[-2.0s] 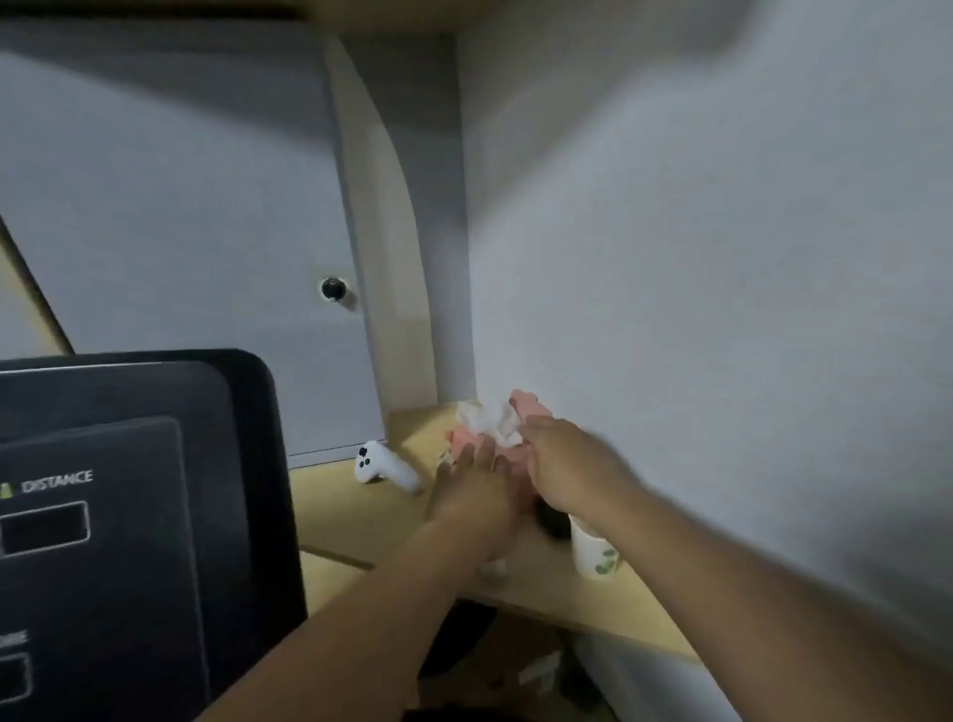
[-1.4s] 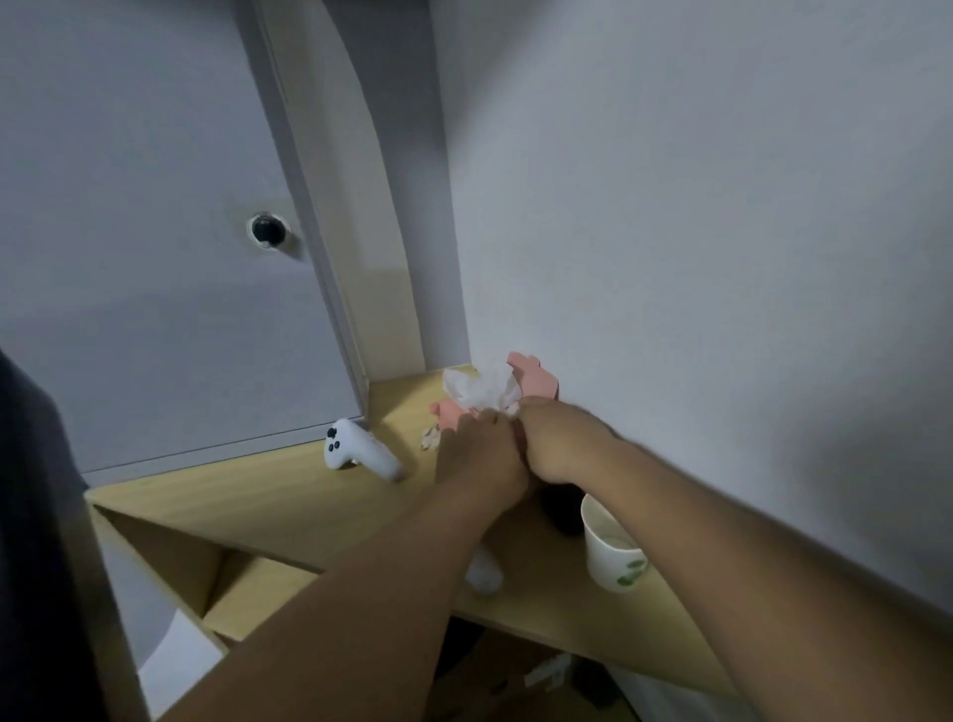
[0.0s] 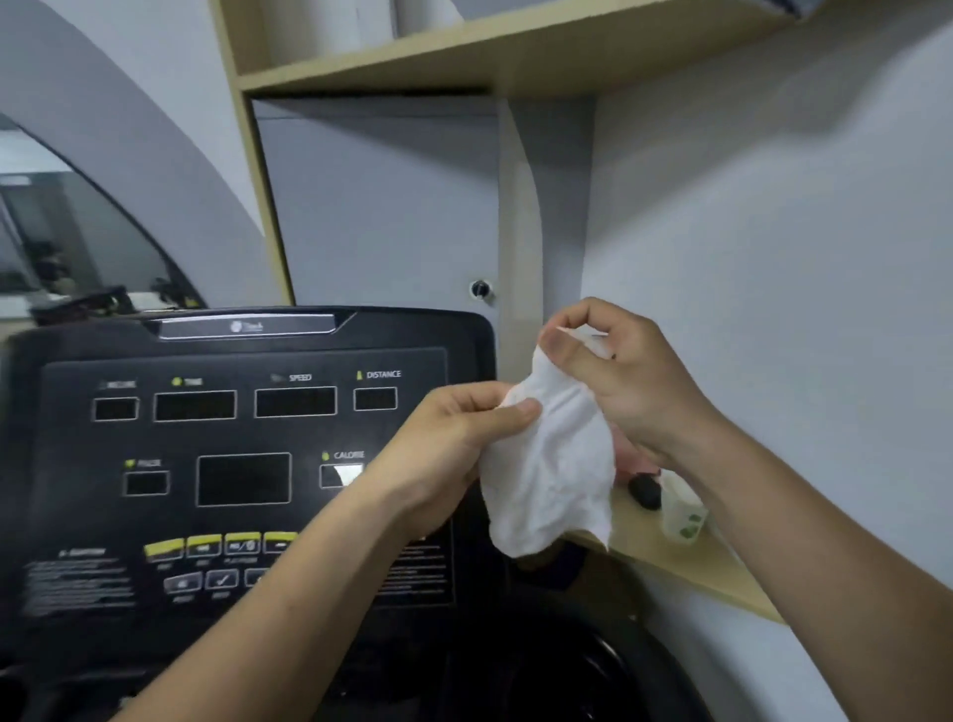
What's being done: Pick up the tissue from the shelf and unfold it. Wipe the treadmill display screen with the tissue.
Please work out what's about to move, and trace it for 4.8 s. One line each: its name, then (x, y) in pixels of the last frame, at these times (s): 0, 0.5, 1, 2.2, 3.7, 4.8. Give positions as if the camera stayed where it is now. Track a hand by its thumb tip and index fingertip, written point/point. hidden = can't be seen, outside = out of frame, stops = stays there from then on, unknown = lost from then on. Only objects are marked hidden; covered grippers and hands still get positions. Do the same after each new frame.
white tissue: (549, 454) (221, 454) outside (104, 377) (105, 380) (169, 312)
left hand: (537, 404)/(548, 415) (136, 421)/(40, 423) outside (58, 397)/(69, 367) (115, 427)/(112, 365) (172, 374)/(159, 310)
right hand: (535, 329)/(542, 338) (263, 370)/(247, 365) outside/(18, 433) (130, 370)/(130, 354) (108, 419)/(147, 355) (163, 362)/(194, 312)

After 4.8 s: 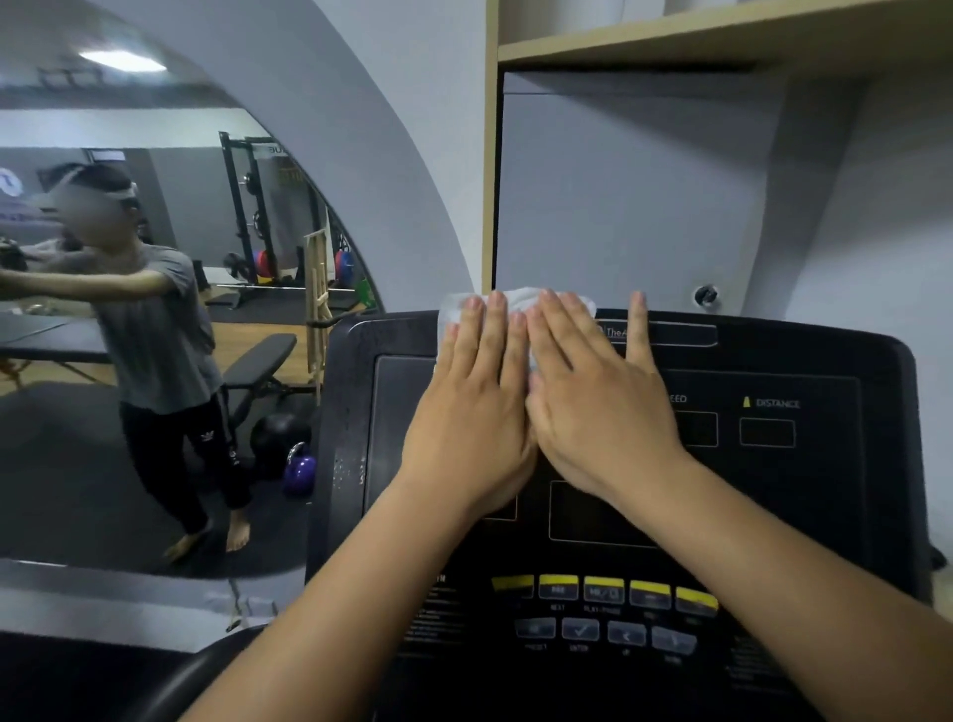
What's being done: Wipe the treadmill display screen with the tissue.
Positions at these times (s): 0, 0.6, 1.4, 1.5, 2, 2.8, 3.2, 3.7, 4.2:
white tissue: (518, 310) (567, 352) (498, 354) (476, 326) (418, 329) (401, 349) (454, 330) (549, 304) (654, 344)
left hand: (533, 384)/(514, 307) (585, 431)/(559, 350) (513, 436)/(488, 356) (492, 401)/(467, 322) (439, 409)/(399, 332) (425, 420)/(387, 342) (470, 408)/(441, 329) (564, 390)/(541, 302) (661, 434)/(646, 343)
right hand: (528, 370)/(535, 311) (587, 415)/(587, 352) (510, 419)/(514, 354) (487, 381)/(492, 315) (423, 388)/(425, 314) (412, 404)/(409, 330) (465, 386)/(463, 315) (558, 372)/(559, 302) (658, 426)/(664, 357)

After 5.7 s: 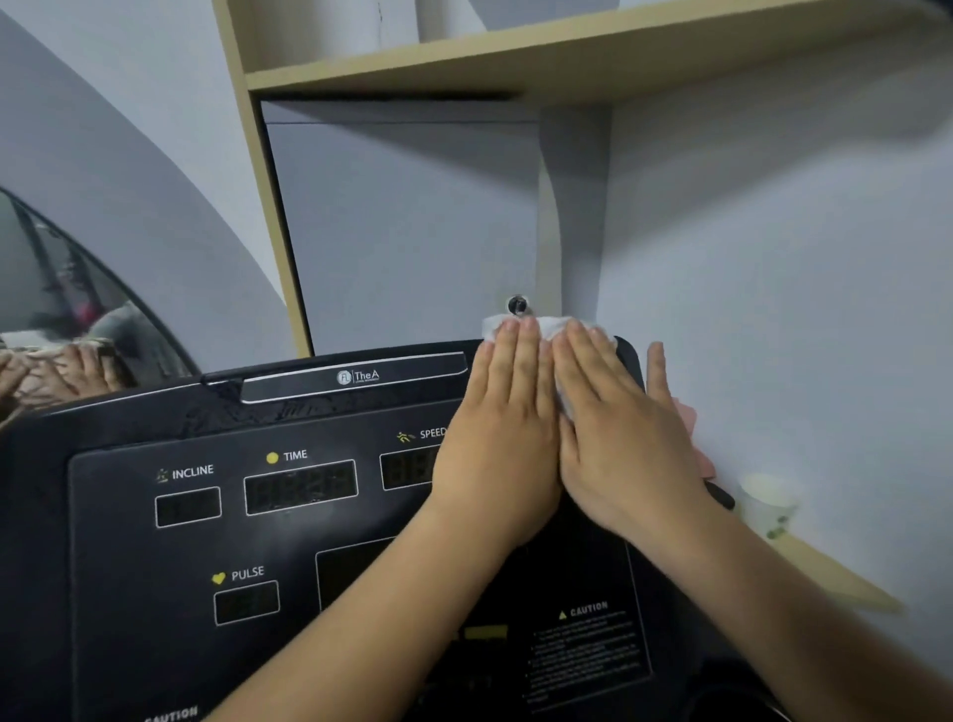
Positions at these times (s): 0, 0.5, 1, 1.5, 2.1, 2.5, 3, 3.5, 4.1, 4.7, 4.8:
white tissue: (548, 333) (582, 380) (579, 389) (570, 389) (560, 405) (535, 405) (520, 383) (506, 433) (495, 442) (501, 441) (506, 444)
left hand: (564, 416)/(548, 329) (595, 466)/(574, 373) (590, 471)/(570, 382) (583, 468)/(555, 379) (573, 507)/(548, 422) (540, 500)/(526, 421) (525, 483)/(503, 397) (514, 539)/(492, 453) (446, 497)/(450, 444) (503, 496)/(485, 469) (505, 533)/(492, 458)
right hand: (565, 409)/(562, 339) (594, 460)/(594, 386) (595, 467)/(590, 393) (586, 466)/(585, 389) (579, 506)/(576, 420) (556, 504)/(543, 421) (532, 486)/(526, 405) (514, 537)/(509, 455) (486, 503)/(496, 433) (549, 469)/(527, 410) (533, 513)/(518, 442)

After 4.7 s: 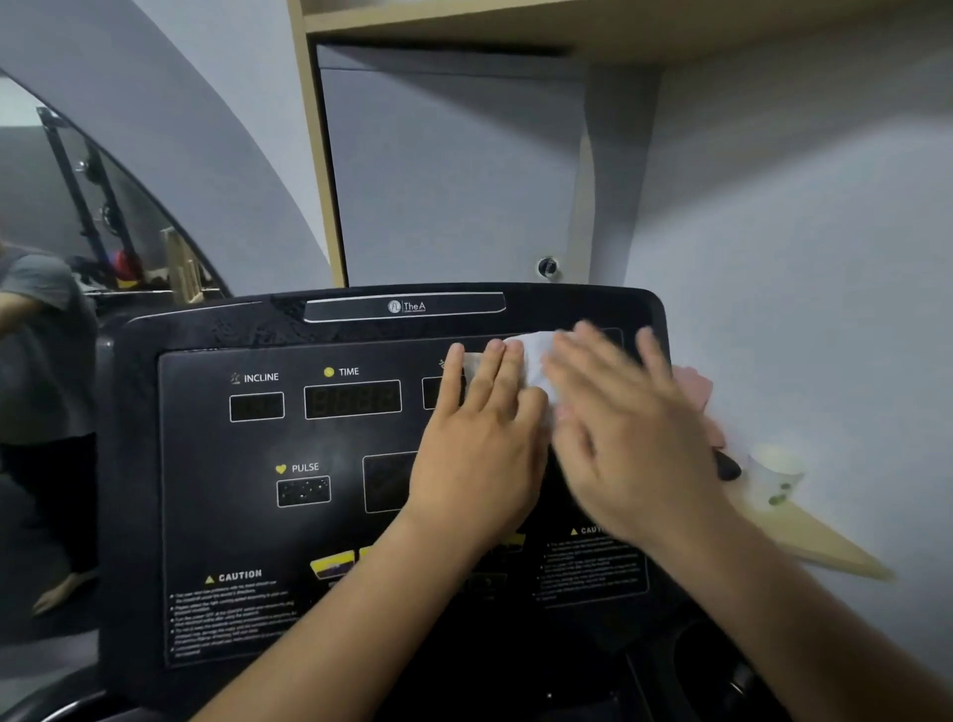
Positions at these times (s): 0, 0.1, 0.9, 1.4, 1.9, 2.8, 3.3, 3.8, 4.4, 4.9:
white tissue: (533, 372) (536, 378) (505, 380) (481, 382) (440, 348) (400, 368) (365, 407) (306, 376) (263, 413) (217, 424)
left hand: (531, 421)/(514, 401) (530, 453)/(522, 391) (507, 438)/(488, 382) (484, 432)/(463, 383) (445, 394)/(425, 348) (406, 425)/(395, 374) (366, 454)/(354, 397) (311, 429)/(301, 367) (259, 467)/(253, 407) (218, 480)/(201, 415)
right hand: (576, 395)/(560, 345) (556, 438)/(546, 378) (522, 441)/(523, 378) (497, 440)/(498, 381) (456, 403)/(461, 345) (417, 434)/(419, 368) (376, 475)/(388, 407) (320, 442)/(327, 366) (273, 492)/(292, 415) (231, 497)/(248, 418)

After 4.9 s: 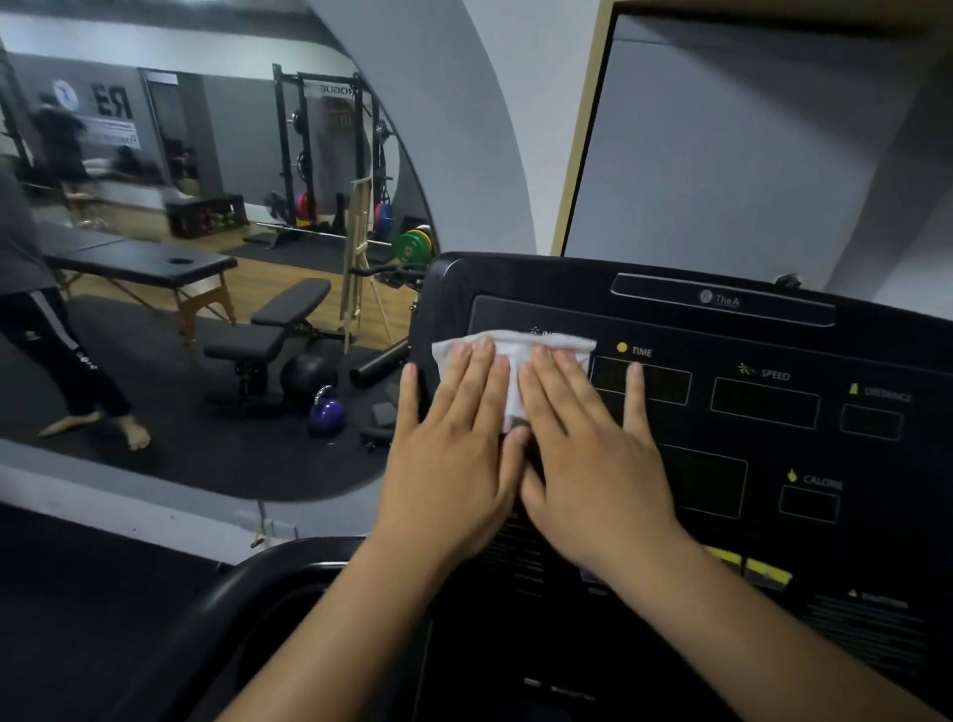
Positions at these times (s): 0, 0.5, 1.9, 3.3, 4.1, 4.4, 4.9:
white tissue: (514, 369) (485, 324) (461, 325) (525, 336) (600, 355) (610, 451) (666, 458)
left hand: (515, 422)/(495, 357) (488, 373)/(477, 312) (467, 387)/(454, 324) (526, 410)/(515, 334) (600, 431)/(578, 354) (634, 551)/(605, 459) (670, 567)/(643, 467)
right hand: (520, 440)/(530, 371) (493, 390)/(498, 324) (474, 407)/(472, 328) (524, 447)/(525, 352) (601, 473)/(601, 381) (630, 598)/(627, 481) (681, 603)/(666, 482)

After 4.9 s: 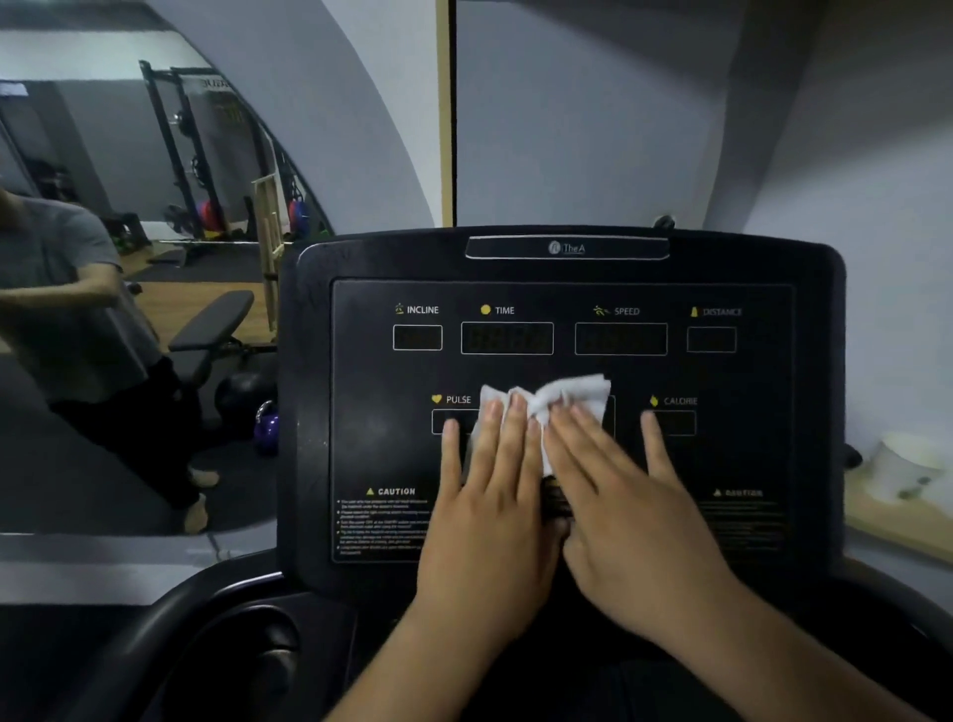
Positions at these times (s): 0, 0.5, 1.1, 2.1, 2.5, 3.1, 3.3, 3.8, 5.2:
white tissue: (545, 408) (577, 398) (637, 395) (730, 354) (733, 394) (799, 303) (790, 384) (787, 459) (775, 454)
left hand: (559, 507)/(526, 420) (590, 489)/(560, 397) (642, 495)/(618, 406) (739, 454)/(717, 362) (729, 489)/(701, 396) (803, 394)/(777, 309) (804, 490)/(774, 396) (773, 545)/(754, 454) (736, 487)/(739, 454)
right hand: (573, 537)/(548, 429) (606, 494)/(588, 412) (652, 467)/(643, 406) (736, 425)/(725, 364) (751, 470)/(751, 406) (801, 367)/(799, 308) (795, 453)/(790, 388) (822, 544)/(801, 471) (813, 481)/(789, 461)

